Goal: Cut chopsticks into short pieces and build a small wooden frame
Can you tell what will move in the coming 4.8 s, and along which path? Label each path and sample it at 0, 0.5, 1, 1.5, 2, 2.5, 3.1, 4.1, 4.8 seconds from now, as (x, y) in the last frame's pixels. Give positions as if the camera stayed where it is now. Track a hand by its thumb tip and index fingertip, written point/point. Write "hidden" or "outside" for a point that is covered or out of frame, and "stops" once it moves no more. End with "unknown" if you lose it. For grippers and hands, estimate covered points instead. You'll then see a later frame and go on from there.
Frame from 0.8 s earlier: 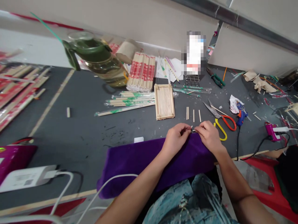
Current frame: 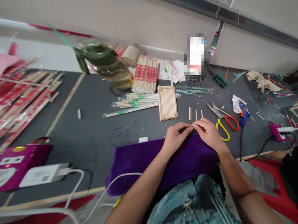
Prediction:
left hand: (193, 128)/(193, 129) (193, 126)/(191, 129) (193, 126)/(192, 129) (193, 126)/(193, 128) (193, 125)/(192, 130) (192, 126)/(193, 131) (193, 126)/(193, 131) (191, 124)/(190, 130) (189, 123)/(189, 128)
right hand: (194, 126)/(190, 128) (194, 124)/(193, 124) (194, 124)/(194, 123) (195, 124)/(193, 124) (194, 125)/(192, 125) (194, 125)/(194, 123) (193, 125)/(194, 124) (222, 126)/(225, 117) (223, 126)/(226, 114)

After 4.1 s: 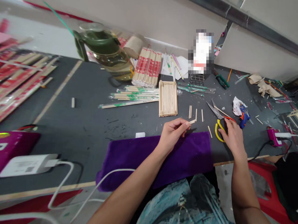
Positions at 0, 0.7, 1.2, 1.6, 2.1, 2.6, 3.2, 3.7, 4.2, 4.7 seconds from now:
scissors with yellow and red handles: (221, 118) (225, 120) (212, 140) (206, 143) (205, 144) (206, 144) (205, 145) (205, 143) (205, 144) (206, 147)
short chopstick piece: (192, 122) (191, 120) (191, 122) (193, 125) (192, 126) (191, 128) (192, 128) (193, 126) (193, 127) (192, 129)
short chopstick piece: (191, 123) (191, 122) (191, 123) (192, 126) (191, 128) (192, 131) (192, 131) (194, 128) (193, 129) (191, 134)
left hand: (191, 123)/(190, 129) (190, 122)/(188, 127) (189, 123)/(188, 131) (190, 126)/(189, 134) (189, 127)/(188, 136) (190, 130)/(188, 139) (190, 129)/(188, 137) (192, 127)/(190, 136) (190, 128)/(189, 135) (190, 129)/(183, 141)
right hand: (221, 128)/(225, 119) (222, 127)/(226, 116) (208, 151)/(208, 136) (202, 151)/(201, 139) (200, 152)/(200, 141) (200, 156)/(200, 140) (198, 152)/(197, 147) (198, 150)/(198, 148) (198, 149)/(198, 146) (199, 155)/(196, 147)

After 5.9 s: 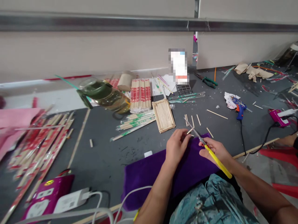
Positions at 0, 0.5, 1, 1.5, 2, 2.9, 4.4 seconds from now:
left hand: (189, 135)/(189, 133) (188, 136)/(189, 135) (188, 138)/(191, 141) stops
right hand: (197, 153)/(199, 148) (197, 155)/(199, 149) (197, 159)/(199, 151) (199, 158)/(202, 153) (198, 158)/(199, 150) (198, 158)/(200, 151) (203, 156)/(201, 149)

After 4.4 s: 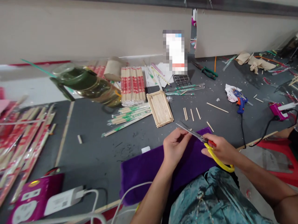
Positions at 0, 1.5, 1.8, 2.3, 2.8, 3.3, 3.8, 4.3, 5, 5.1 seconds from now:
scissors with yellow and red handles: (206, 142) (205, 143) (206, 144) (221, 119) stops
green-handled pliers: (207, 71) (207, 71) (207, 71) (207, 71) (205, 71) (208, 75) (188, 96) (183, 100) (187, 102) (194, 101)
short chopstick piece: (190, 131) (189, 132) (186, 130) (185, 126) (195, 106) (184, 106) (191, 111) (189, 112) (196, 117) (200, 120)
left hand: (191, 134)/(190, 137) (192, 134)/(189, 140) (189, 132)/(186, 137) (187, 128)/(187, 130) (198, 109)/(198, 111) (185, 106)/(187, 109) (192, 112)/(195, 114) (191, 113)/(194, 117) (198, 116)/(202, 121) (200, 119)/(204, 123)
right hand: (203, 151)/(201, 144) (200, 154)/(202, 148) (204, 154)/(202, 145) (224, 125)/(223, 116) (208, 78)/(209, 76) (209, 70)/(207, 77) (198, 105)/(195, 108) (200, 112)/(196, 108) (189, 123)/(189, 110) (192, 120)/(190, 108)

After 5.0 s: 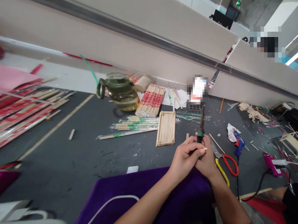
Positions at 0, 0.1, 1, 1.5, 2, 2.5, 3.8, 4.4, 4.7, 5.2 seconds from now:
green-handled pliers: (201, 133) (205, 133) (184, 142) (186, 143) (184, 147) (188, 148) (193, 148) (193, 162) (206, 145) (219, 156)
short chopstick piece: (204, 149) (208, 154) (185, 132) (182, 130) (174, 126) (177, 128) (175, 128) (177, 129) (177, 127) (185, 130)
left hand: (207, 150)/(208, 155) (208, 153)/(210, 157) (184, 134)/(187, 137) (180, 131)/(184, 135) (173, 128)/(176, 131) (176, 129)/(180, 132) (178, 130)/(177, 131) (179, 129)/(177, 131) (179, 129)/(176, 129) (187, 131)/(185, 132)
right hand: (193, 152)/(196, 139) (196, 151)/(198, 138) (198, 162)/(192, 151) (199, 161)/(192, 149) (199, 160)/(196, 157) (193, 160)/(194, 143) (190, 160)/(187, 146) (189, 176)/(182, 163) (199, 155)/(196, 142) (219, 162)/(216, 149)

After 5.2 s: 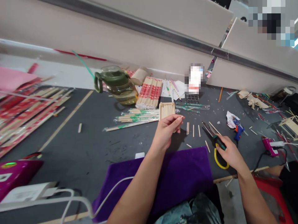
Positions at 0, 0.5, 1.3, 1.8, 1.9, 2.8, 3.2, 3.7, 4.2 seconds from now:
green-handled pliers: (216, 139) (215, 135) (208, 127) (211, 128) (216, 123) (216, 114) (214, 114) stops
short chopstick piece: (183, 118) (186, 120) (201, 131) (203, 132) (204, 133) (189, 123) stops
left hand: (184, 118)/(183, 119) (188, 120)/(187, 120) (203, 131)/(201, 135) (206, 134)/(204, 137) (205, 132)/(205, 135) (191, 123)/(189, 124) stops
right hand: (218, 146)/(214, 135) (216, 140)/(214, 139) (206, 131)/(208, 130) (210, 133)/(211, 131) (217, 128)/(215, 126) (215, 117)/(218, 109) (210, 115)/(214, 113) (207, 106)/(206, 108) (204, 114)/(202, 116)

